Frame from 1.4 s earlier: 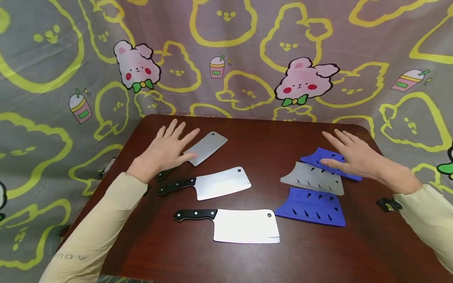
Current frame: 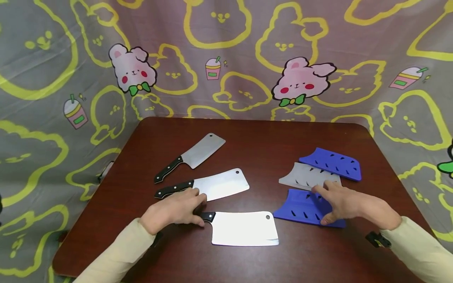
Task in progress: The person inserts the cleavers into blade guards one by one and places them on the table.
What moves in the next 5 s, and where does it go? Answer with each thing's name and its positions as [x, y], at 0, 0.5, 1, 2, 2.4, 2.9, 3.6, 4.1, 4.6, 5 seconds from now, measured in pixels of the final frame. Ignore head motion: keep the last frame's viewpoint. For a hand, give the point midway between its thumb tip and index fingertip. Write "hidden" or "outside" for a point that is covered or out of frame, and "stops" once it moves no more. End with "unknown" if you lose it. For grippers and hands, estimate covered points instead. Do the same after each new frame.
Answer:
steel cleaver with black handle: [231, 226] [230, 225] [229, 223] [231, 208] [230, 183] [231, 148] [231, 137] [234, 135] [230, 131] [238, 138]
blue plastic blade guard: [311, 208] [310, 207] [309, 207] [311, 213] [310, 195] [323, 155] [321, 150] [317, 147] [322, 142] [323, 141]
left hand: [204, 216] [201, 218] [200, 215] [200, 195] [197, 181] [194, 157] [192, 150] [196, 149] [194, 147] [200, 150]
right hand: [315, 210] [315, 213] [313, 208] [317, 213] [319, 197] [340, 150] [345, 127] [343, 125] [354, 120] [355, 118]

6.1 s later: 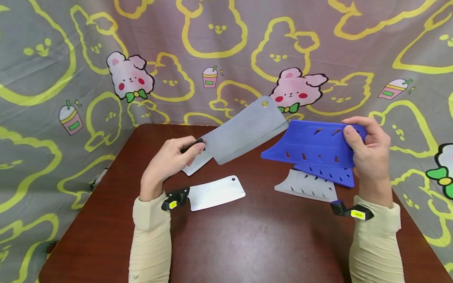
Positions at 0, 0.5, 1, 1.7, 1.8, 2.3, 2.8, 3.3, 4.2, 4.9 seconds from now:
steel cleaver with black handle: [231, 136] [243, 146] [244, 166] [249, 174] [247, 172] [243, 173] [237, 176] [241, 193] [244, 215] [243, 217]
blue plastic blade guard: [317, 144] [326, 149] [327, 156] [325, 162] [321, 160] [286, 168] [278, 174] [274, 199] [275, 221] [274, 223]
left hand: [197, 153] [206, 165] [209, 176] [214, 178] [212, 178] [228, 181] [227, 185] [221, 200] [219, 214] [189, 188]
right hand: [345, 125] [357, 128] [360, 130] [354, 135] [351, 134] [308, 142] [294, 151] [291, 185] [293, 205] [307, 184]

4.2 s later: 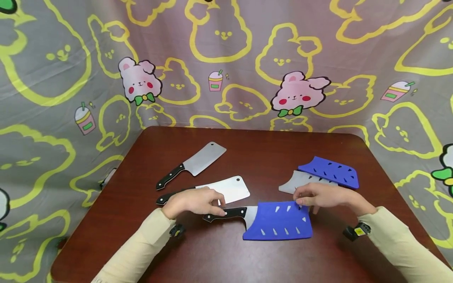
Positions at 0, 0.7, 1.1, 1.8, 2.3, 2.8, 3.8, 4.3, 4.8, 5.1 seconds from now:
steel cleaver with black handle: [224, 189] [224, 189] [224, 189] [213, 191] [211, 191] [209, 178] [220, 141] [229, 132] [231, 136] [233, 137]
translucent white blade guard: [303, 182] [303, 182] [303, 182] [310, 181] [311, 184] [314, 172] [321, 143] [317, 136] [312, 137] [309, 137]
left hand: [224, 213] [195, 187] [186, 185] [186, 196] [186, 197] [185, 187] [191, 159] [197, 155] [199, 157] [201, 157]
right hand: [297, 205] [311, 184] [312, 184] [317, 191] [319, 190] [324, 177] [342, 127] [343, 122] [337, 122] [334, 123]

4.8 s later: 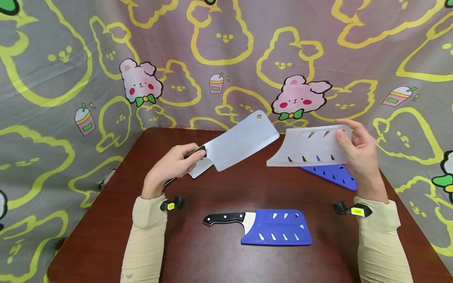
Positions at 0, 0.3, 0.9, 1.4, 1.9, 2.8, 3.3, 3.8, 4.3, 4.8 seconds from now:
steel cleaver with black handle: [230, 146] [232, 148] [232, 147] [240, 149] [253, 173] [258, 175] [256, 174] [249, 178] [247, 184] [251, 192]
translucent white blade guard: [312, 146] [309, 147] [309, 147] [313, 147] [324, 156] [283, 167] [280, 169] [272, 176] [269, 182] [271, 191]
left hand: [199, 159] [201, 160] [201, 159] [212, 165] [225, 188] [237, 186] [241, 182] [229, 180] [219, 182] [202, 173]
right hand: [338, 127] [334, 127] [334, 128] [339, 127] [345, 131] [300, 139] [292, 143] [286, 159] [283, 166] [297, 162]

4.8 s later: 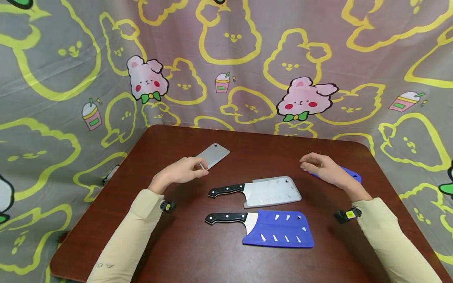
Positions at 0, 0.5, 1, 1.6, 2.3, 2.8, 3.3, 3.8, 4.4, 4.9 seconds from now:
steel cleaver with black handle: [211, 156] [211, 156] [211, 156] [202, 164] [207, 162] [217, 156] [226, 149] [239, 142] [248, 141] [250, 140]
blue plastic blade guard: [350, 176] [350, 176] [336, 176] [336, 177] [341, 169] [345, 158] [341, 150] [336, 147] [330, 143] [330, 141]
left hand: [206, 172] [181, 169] [174, 170] [176, 176] [177, 179] [182, 169] [191, 162] [201, 158] [207, 158] [208, 158]
right hand: [302, 164] [328, 171] [336, 175] [342, 181] [344, 170] [353, 142] [356, 133] [353, 129] [345, 126] [345, 126]

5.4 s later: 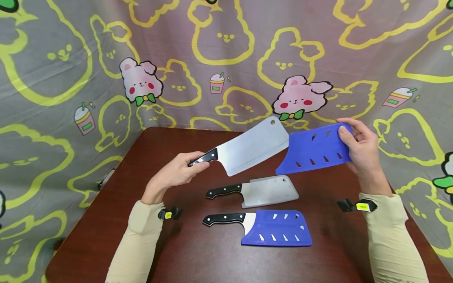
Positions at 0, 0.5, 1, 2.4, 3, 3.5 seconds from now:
steel cleaver with black handle: [239, 152] [243, 173] [245, 176] [251, 166] [239, 156] [237, 154]
blue plastic blade guard: [316, 149] [315, 156] [318, 160] hidden [268, 159] [263, 157]
left hand: [207, 166] [212, 178] [215, 182] [239, 173] [225, 160] [221, 155]

